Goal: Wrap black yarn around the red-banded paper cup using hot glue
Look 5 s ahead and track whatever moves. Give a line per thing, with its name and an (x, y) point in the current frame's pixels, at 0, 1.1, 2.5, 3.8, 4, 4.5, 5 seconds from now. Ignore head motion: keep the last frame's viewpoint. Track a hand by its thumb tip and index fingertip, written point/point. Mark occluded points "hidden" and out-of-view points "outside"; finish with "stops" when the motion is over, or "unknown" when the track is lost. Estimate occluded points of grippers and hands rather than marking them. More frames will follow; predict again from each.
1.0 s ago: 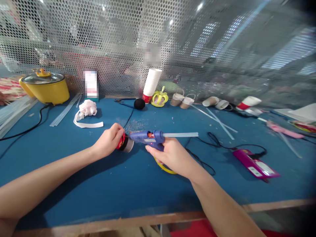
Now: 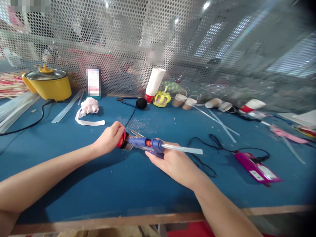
red-banded paper cup: (123, 140) (127, 142) (125, 141) (128, 142) (128, 142) (129, 143) (132, 143)
blue hot glue gun: (149, 145) (152, 140) (149, 145) (152, 133) (153, 136) (167, 114) hidden
left hand: (124, 127)/(123, 132) (125, 129)/(124, 134) (124, 127)/(124, 132) (125, 131)/(125, 135) (125, 131)/(125, 135) (127, 133)/(126, 136) (128, 136)/(129, 139)
right hand: (148, 152)/(147, 152) (149, 147)/(151, 151) (149, 150)/(148, 152) (148, 141)/(151, 147) (148, 145)/(153, 151) (165, 115)/(166, 123) (142, 118)/(143, 128)

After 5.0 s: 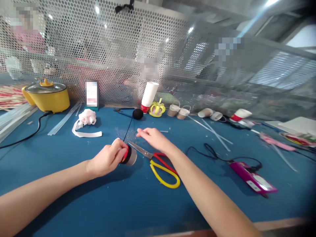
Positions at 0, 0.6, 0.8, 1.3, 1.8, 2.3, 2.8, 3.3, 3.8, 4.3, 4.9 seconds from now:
red-banded paper cup: (128, 155) (124, 154) (127, 158) (131, 161) (131, 159) (131, 158) (131, 155) (126, 151) (128, 163) (124, 153) (123, 152)
black yarn strand: (128, 128) (133, 138) (133, 139) (133, 140) (132, 137) (129, 135) (132, 131) (132, 128) (125, 134) (127, 128) (127, 128)
left hand: (124, 148)/(125, 150) (122, 140)/(123, 140) (124, 145)/(124, 146) (125, 152)/(124, 154) (124, 155)/(124, 155) (123, 155)/(125, 153) (123, 156)/(126, 149) (123, 138)/(127, 135) (129, 150)/(130, 155) (123, 140)/(124, 146) (121, 141)/(121, 146)
right hand: (138, 129)/(139, 138) (135, 126)/(135, 133) (135, 126)/(134, 133) (133, 129)/(134, 136) (129, 133)/(130, 141) (124, 138)/(127, 146) (128, 130)/(127, 142) (128, 159)/(128, 139) (131, 122)/(121, 136) (156, 140)/(155, 139) (152, 150)/(151, 152)

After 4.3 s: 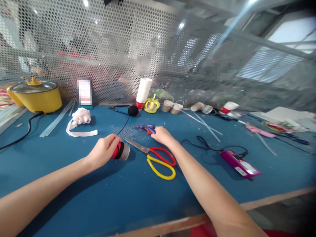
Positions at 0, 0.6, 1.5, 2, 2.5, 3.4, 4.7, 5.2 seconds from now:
blue hot glue gun: (148, 129) (151, 135) (140, 151) (138, 155) (139, 151) (137, 155) (143, 142) (150, 129)
left hand: (120, 138)/(121, 144) (117, 138)/(118, 143) (115, 135)/(114, 141) (115, 135)/(114, 141) (116, 135)/(115, 142) (115, 134)/(114, 141) (116, 139)/(119, 138) (114, 138)/(118, 132)
right hand: (152, 136)/(152, 135) (149, 145)/(147, 147) (141, 156)/(141, 160) (140, 159)/(141, 163) (142, 157)/(143, 160) (141, 158)/(141, 163) (142, 149)/(147, 153) (149, 128)/(154, 134)

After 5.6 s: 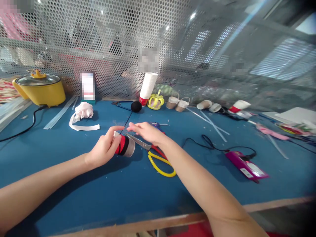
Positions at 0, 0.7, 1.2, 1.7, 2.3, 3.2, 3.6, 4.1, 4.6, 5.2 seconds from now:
red-banded paper cup: (125, 145) (124, 148) (127, 151) (125, 151) (128, 152) (129, 152) (128, 151) (128, 152) (120, 142) (126, 147)
black yarn strand: (126, 124) (131, 131) (132, 131) (132, 132) (132, 132) (129, 128) (128, 129) (128, 128) (132, 124) (132, 124)
left hand: (119, 137)/(123, 129) (120, 135)/(122, 131) (122, 140)/(123, 138) (122, 138)/(123, 137) (123, 141)/(124, 139) (120, 144)/(122, 140) (120, 142)/(122, 140) (121, 141)/(123, 138) (116, 126)/(117, 127) (125, 138)/(129, 132)

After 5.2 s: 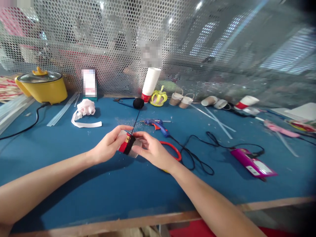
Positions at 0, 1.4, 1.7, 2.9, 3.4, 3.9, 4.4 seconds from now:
red-banded paper cup: (129, 144) (129, 152) (125, 147) (125, 145) stops
blue hot glue gun: (157, 125) (157, 125) (157, 125) (151, 140) (150, 145) (149, 147) (148, 148)
black yarn strand: (135, 122) (124, 125) (130, 119) stops
left hand: (128, 134)/(132, 129) (130, 136)/(129, 144) (124, 132)/(123, 139) (121, 129)/(122, 135) stops
right hand: (133, 147)/(133, 135) (129, 121)/(123, 120) (158, 112)/(157, 117) (146, 148)/(151, 155) (146, 152)/(150, 158) (145, 152)/(148, 156) (145, 153)/(146, 154)

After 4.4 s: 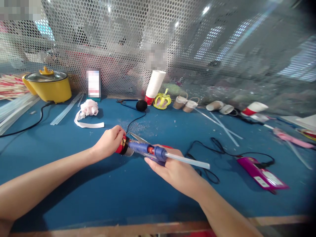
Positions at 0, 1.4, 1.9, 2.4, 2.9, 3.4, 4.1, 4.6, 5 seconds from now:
blue hot glue gun: (150, 152) (154, 147) (153, 150) (153, 151) (154, 151) (155, 144) (156, 144) (155, 146) (152, 153)
left hand: (123, 130)/(123, 137) (125, 134)/(126, 138) (124, 133)/(126, 138) (124, 133)/(126, 137) (124, 134)/(127, 135) (125, 136)/(129, 131) stops
right hand: (147, 157)/(147, 158) (149, 155)/(152, 160) (150, 157)/(155, 164) (149, 157)/(154, 164) (150, 158)/(154, 164) (149, 153)/(157, 162) (149, 152)/(157, 161) (150, 154)/(155, 163) (149, 159)/(153, 165)

